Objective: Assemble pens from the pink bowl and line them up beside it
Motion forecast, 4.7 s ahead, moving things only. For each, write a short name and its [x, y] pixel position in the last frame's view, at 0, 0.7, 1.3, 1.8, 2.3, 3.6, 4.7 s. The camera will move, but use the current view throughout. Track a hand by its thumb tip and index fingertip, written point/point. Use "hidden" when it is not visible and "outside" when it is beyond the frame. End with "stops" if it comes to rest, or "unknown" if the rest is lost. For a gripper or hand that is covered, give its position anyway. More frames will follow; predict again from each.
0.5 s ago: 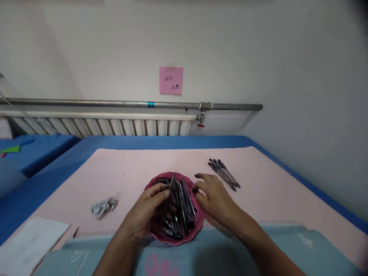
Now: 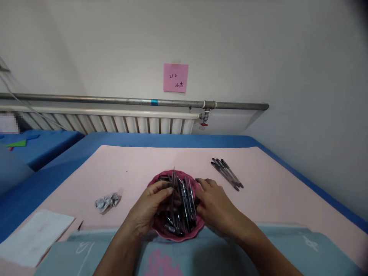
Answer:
clear pen with black trim: [173, 190] [173, 189] [173, 185] [161, 179] [163, 181] [185, 193] [159, 178]
left hand: [174, 188]/[175, 186] [175, 192]/[176, 183] [175, 188]/[174, 182] [165, 178]/[160, 177] [168, 179]/[162, 178] [187, 205]/[191, 199] [156, 177]/[151, 176]
right hand: [200, 203]/[195, 202] [200, 188]/[194, 189] [189, 196]/[183, 193] [185, 196]/[182, 194] [186, 191]/[181, 190] [192, 182]/[190, 183] [220, 164]/[220, 164]

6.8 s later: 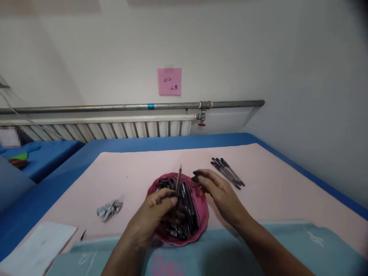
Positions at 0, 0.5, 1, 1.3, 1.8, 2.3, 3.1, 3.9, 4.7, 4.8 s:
clear pen with black trim: [178, 186] [159, 179] [164, 182] [165, 183] [166, 183] [167, 183] [162, 185] [165, 188] stops
left hand: [178, 198]/[181, 196] [164, 186]/[162, 184] [168, 189]/[168, 187] [170, 191]/[169, 189] [169, 191]/[170, 189] [170, 191]/[171, 190] [171, 189]/[169, 184] [175, 190]/[172, 187] stops
right hand: [198, 177]/[194, 174] [195, 199]/[189, 202] [197, 219]/[196, 224] [196, 225]/[196, 228] [198, 215]/[197, 221] unknown

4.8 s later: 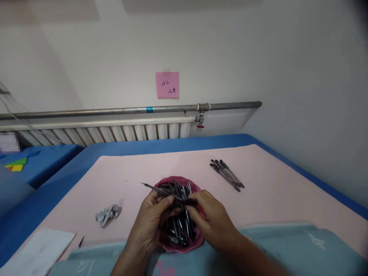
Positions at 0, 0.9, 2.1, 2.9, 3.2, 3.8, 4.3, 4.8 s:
clear pen with black trim: [165, 192] [166, 194] [186, 189] [179, 200] [170, 203] [170, 203] [169, 206] [172, 204]
left hand: [175, 195]/[173, 190] [177, 200]/[176, 190] [150, 199]/[155, 197] [154, 189]/[155, 186] [151, 185]/[149, 183] [155, 187]/[155, 186] [160, 189]/[158, 190] [168, 192]/[167, 194]
right hand: [189, 205]/[186, 203] [185, 210]/[185, 212] [190, 200]/[187, 200] [188, 209]/[182, 208] [185, 215]/[179, 215] [186, 216]/[179, 215] [183, 221]/[178, 225] [182, 220]/[178, 223]

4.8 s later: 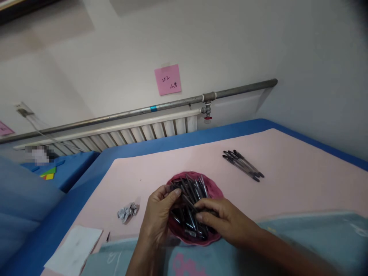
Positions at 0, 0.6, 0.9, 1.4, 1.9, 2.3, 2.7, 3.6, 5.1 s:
clear pen with black trim: [186, 199] [159, 202] [154, 203] [150, 201] [151, 193] [154, 190] [156, 189] [157, 189] [178, 200]
left hand: [181, 188]/[180, 190] [159, 177]/[158, 177] [155, 179]/[158, 178] [152, 179]/[153, 181] [154, 180]/[157, 182] [157, 181]/[161, 186] [160, 181]/[163, 185] [160, 181]/[163, 186] [188, 198]/[195, 192]
right hand: [197, 215]/[194, 218] [200, 202]/[195, 203] [204, 197]/[199, 198] [197, 211]/[188, 211] [187, 216]/[181, 214] [186, 213]/[182, 210] [185, 212]/[183, 210] [188, 209]/[184, 206] [202, 186]/[197, 185]

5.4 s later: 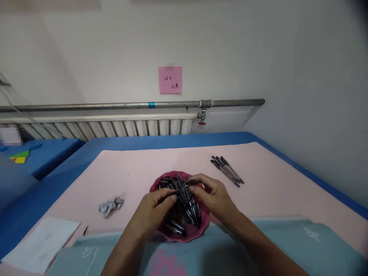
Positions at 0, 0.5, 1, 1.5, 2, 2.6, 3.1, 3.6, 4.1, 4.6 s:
clear pen with black trim: [167, 196] [171, 200] [171, 199] [172, 200] [172, 201] [180, 203] [175, 201] [179, 203] [157, 191] [159, 192]
left hand: [177, 196]/[184, 192] [178, 202]/[186, 200] [178, 200]/[183, 203] [178, 203]/[183, 205] [178, 203]/[183, 207] [182, 206]/[187, 205] [179, 203]/[184, 203] [181, 203]/[186, 202] [162, 189]/[165, 189] [164, 191]/[167, 191]
right hand: [190, 187]/[186, 185] [189, 195]/[183, 195] [188, 194]/[182, 186] [187, 196]/[181, 189] [188, 198]/[181, 191] [188, 194]/[183, 195] [188, 199]/[186, 201] [188, 195]/[195, 207] [179, 229]/[175, 229] [179, 226]/[173, 228]

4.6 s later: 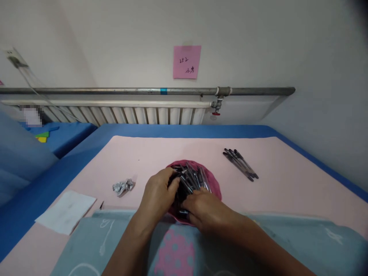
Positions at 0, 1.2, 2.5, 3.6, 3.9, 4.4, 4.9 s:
clear pen with black trim: [173, 177] [186, 183] [187, 173] [233, 165] stops
black pen cap: hidden [196, 182] [184, 154] [224, 156] stops
left hand: [177, 177]/[180, 177] [181, 188]/[193, 183] [185, 171]/[177, 157] [171, 176]/[171, 179] [176, 183]/[170, 183] [176, 178]/[181, 174] [176, 178]/[182, 171]
right hand: [190, 212]/[184, 212] [208, 184]/[194, 179] [187, 207]/[183, 197] [222, 207]/[219, 206] [227, 205]/[223, 209] [235, 170]/[233, 170] [238, 169]/[236, 170]

